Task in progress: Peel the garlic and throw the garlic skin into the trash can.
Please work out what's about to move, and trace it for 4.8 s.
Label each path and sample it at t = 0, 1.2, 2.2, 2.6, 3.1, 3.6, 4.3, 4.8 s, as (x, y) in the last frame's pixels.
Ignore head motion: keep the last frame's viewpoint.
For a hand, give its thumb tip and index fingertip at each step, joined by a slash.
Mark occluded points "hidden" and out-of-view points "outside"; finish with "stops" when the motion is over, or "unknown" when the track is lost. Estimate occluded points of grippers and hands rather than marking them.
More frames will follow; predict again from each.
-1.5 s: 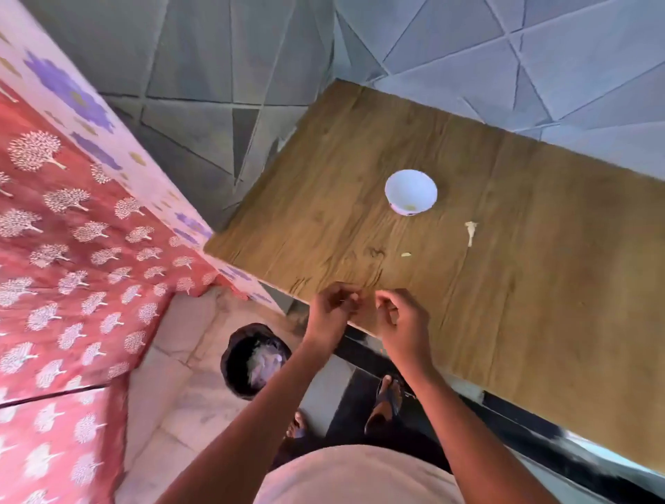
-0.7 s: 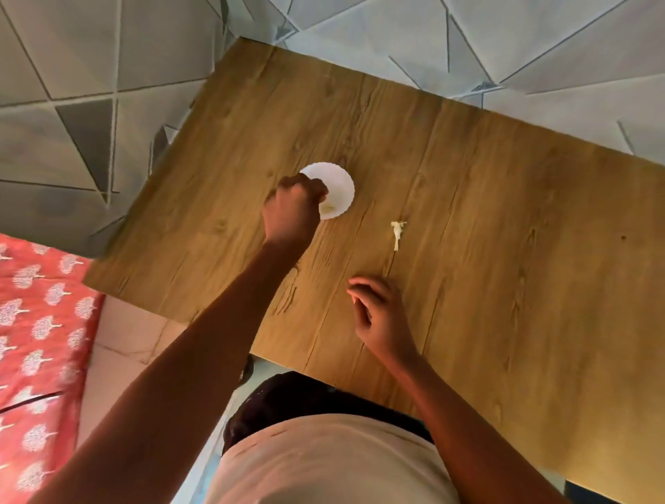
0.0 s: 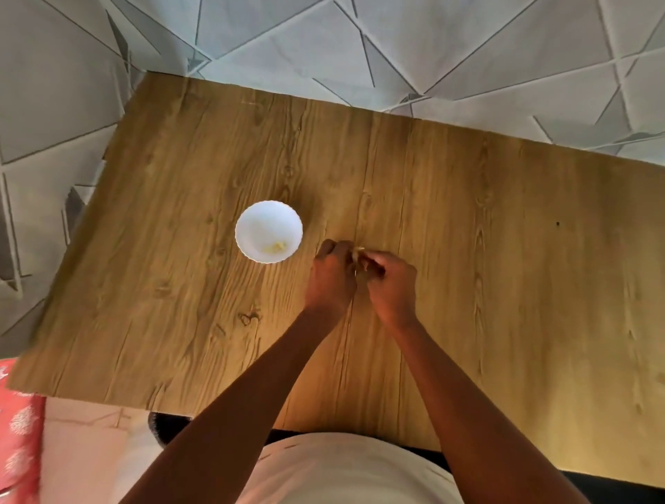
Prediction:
small garlic clove: hidden hidden (363, 260) (361, 261) (358, 260) (367, 286) (346, 313) (348, 326)
left hand: (347, 263)/(352, 249) (357, 267)/(351, 248) (351, 260)/(345, 241) (349, 259)/(343, 242) (348, 258)/(340, 240) (348, 277)/(349, 263) (344, 311)/(351, 315) (335, 333)/(344, 325)
right hand: (368, 264)/(364, 248) (360, 258)/(364, 248) (371, 256)/(368, 248) (369, 259)/(362, 249) (364, 262)/(360, 256) (365, 291)/(368, 283) (352, 315)/(352, 310) (365, 320)/(361, 317)

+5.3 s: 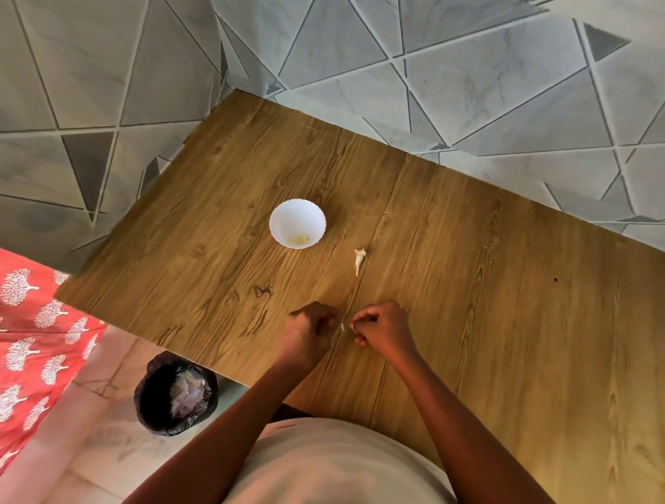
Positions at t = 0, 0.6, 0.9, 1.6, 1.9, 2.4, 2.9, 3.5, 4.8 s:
small garlic clove: (343, 322) (341, 324) (349, 311) (358, 302) (348, 308) (344, 315) (355, 316) (353, 314) (360, 310)
left hand: (327, 323)/(337, 313) (333, 317)/(344, 311) (349, 311)/(354, 309) (353, 302)/(359, 302) (346, 308)/(348, 304) (341, 312)/(345, 312) (354, 315)/(355, 316) (343, 309)/(351, 315) (358, 307)/(361, 310)
right hand: (353, 324)/(352, 323) (351, 320)/(352, 317) (353, 309)/(350, 312) (365, 303)/(359, 306) (362, 312)/(361, 312) (361, 323)/(363, 319) (356, 318)/(357, 309) (359, 315)/(357, 309) (369, 308)/(369, 304)

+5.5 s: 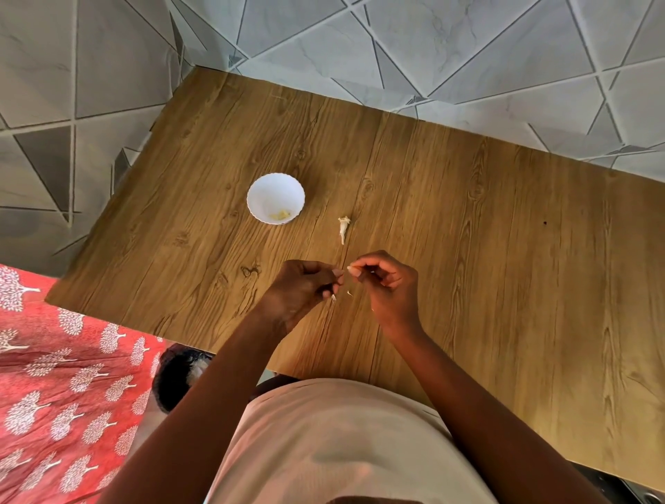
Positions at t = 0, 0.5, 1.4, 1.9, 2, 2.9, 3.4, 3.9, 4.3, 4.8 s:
small garlic clove: (341, 273) (341, 274) (342, 276) (344, 278) (341, 277) (337, 277) (333, 280) (335, 281) (335, 281) (312, 279)
left hand: (337, 277)/(342, 278) (321, 277)/(331, 276) (336, 276)/(341, 273) (339, 279)/(343, 271) (336, 278)/(340, 269) (331, 276)/(334, 275) (323, 278)/(330, 275) (324, 280)/(332, 273) (328, 286)/(332, 276) (309, 278)/(315, 272)
right hand: (354, 270)/(352, 266) (354, 277)/(347, 279) (349, 278)/(341, 279) (349, 274)/(344, 277) (350, 273)/(345, 275) (342, 276)/(347, 267) (336, 282)/(342, 275) (336, 283)/(344, 277) (338, 282)/(345, 275) (342, 288)/(348, 279)

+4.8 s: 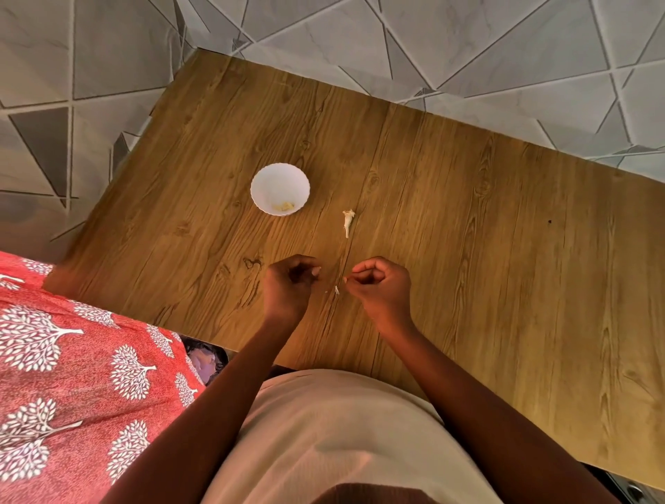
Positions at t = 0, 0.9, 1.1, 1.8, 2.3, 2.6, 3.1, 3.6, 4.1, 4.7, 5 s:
small garlic clove: (316, 272) (286, 261) stops
garlic skin scraps: (337, 290) (337, 290) (337, 290) (337, 290) (330, 291) (321, 293) (305, 297) (289, 295) (275, 294) (234, 329) (175, 374)
left hand: (313, 271)/(320, 265) (286, 292)/(289, 285) (287, 292)/(290, 285) (286, 291)/(289, 282) (285, 293)/(289, 286) (284, 298)/(289, 292) (288, 270)/(319, 273) (305, 249)/(343, 250) (280, 256)/(312, 257) (225, 293)/(256, 281) (151, 344)/(172, 322)
right hand: (347, 283)/(353, 273) (354, 288)/(348, 280) (345, 283)/(337, 276) (359, 298)/(342, 275) (334, 310)/(331, 289) (334, 333)/(331, 318) (308, 292)/(304, 285) (307, 280)/(307, 279) (315, 272)/(310, 266) (310, 305)/(298, 300) (203, 346)/(196, 351)

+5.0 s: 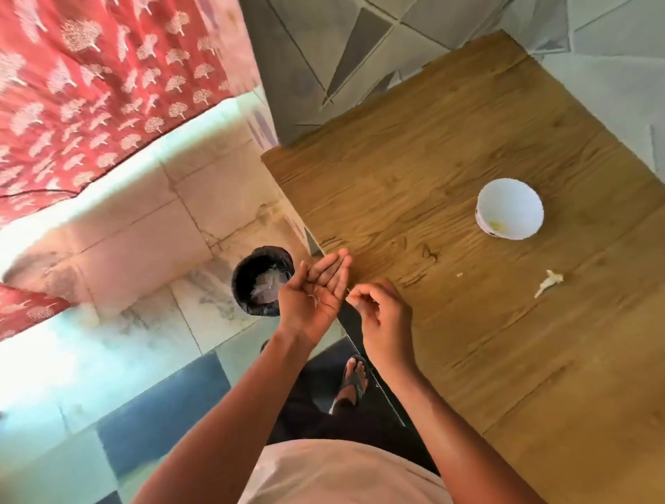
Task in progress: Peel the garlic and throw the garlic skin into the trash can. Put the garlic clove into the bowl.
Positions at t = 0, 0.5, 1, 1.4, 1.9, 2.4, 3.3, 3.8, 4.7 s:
garlic skin scraps: (315, 299) (252, 281) hidden hidden hidden hidden hidden hidden hidden
left hand: (313, 261)/(345, 258) (248, 266)/(267, 260) (247, 270)/(263, 270) (242, 268)/(263, 273) (249, 268)/(259, 269) (256, 269)/(260, 262) (456, 286)/(464, 270) (478, 253)/(484, 246) (546, 275)/(556, 273)
right hand: (357, 297)/(352, 296) (261, 273)/(256, 268) (258, 278)/(261, 272) (247, 282)/(246, 273) (261, 271)/(265, 268) (274, 269)/(272, 264) (488, 332)/(490, 313) (487, 321)/(489, 307) (530, 312)/(533, 301)

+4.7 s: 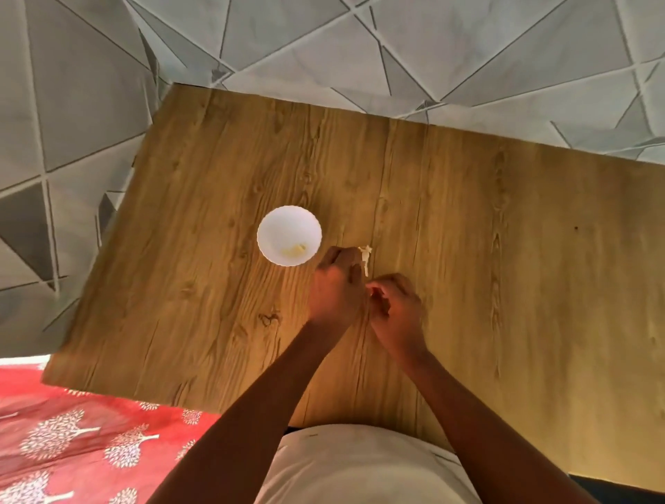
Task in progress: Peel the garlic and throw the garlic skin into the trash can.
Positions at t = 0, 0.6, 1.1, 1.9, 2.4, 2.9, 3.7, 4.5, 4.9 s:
small garlic clove: hidden hidden hidden hidden (373, 257) (382, 262) (384, 271) (363, 307) (366, 315)
left hand: (354, 265)/(359, 257) (364, 257)/(364, 248) (363, 256)/(362, 245) (361, 260)/(361, 250) (361, 259)/(359, 251) (361, 273)/(365, 254) (360, 279)/(364, 270) (353, 306)/(359, 302) (352, 308)/(361, 316)
right hand: (371, 295)/(367, 284) (372, 255)/(375, 243) (374, 256)/(375, 245) (365, 259)/(374, 249) (374, 253)/(379, 245) (384, 260)/(385, 252) (386, 276)/(388, 264) (366, 309)/(374, 301) (376, 318)/(374, 310)

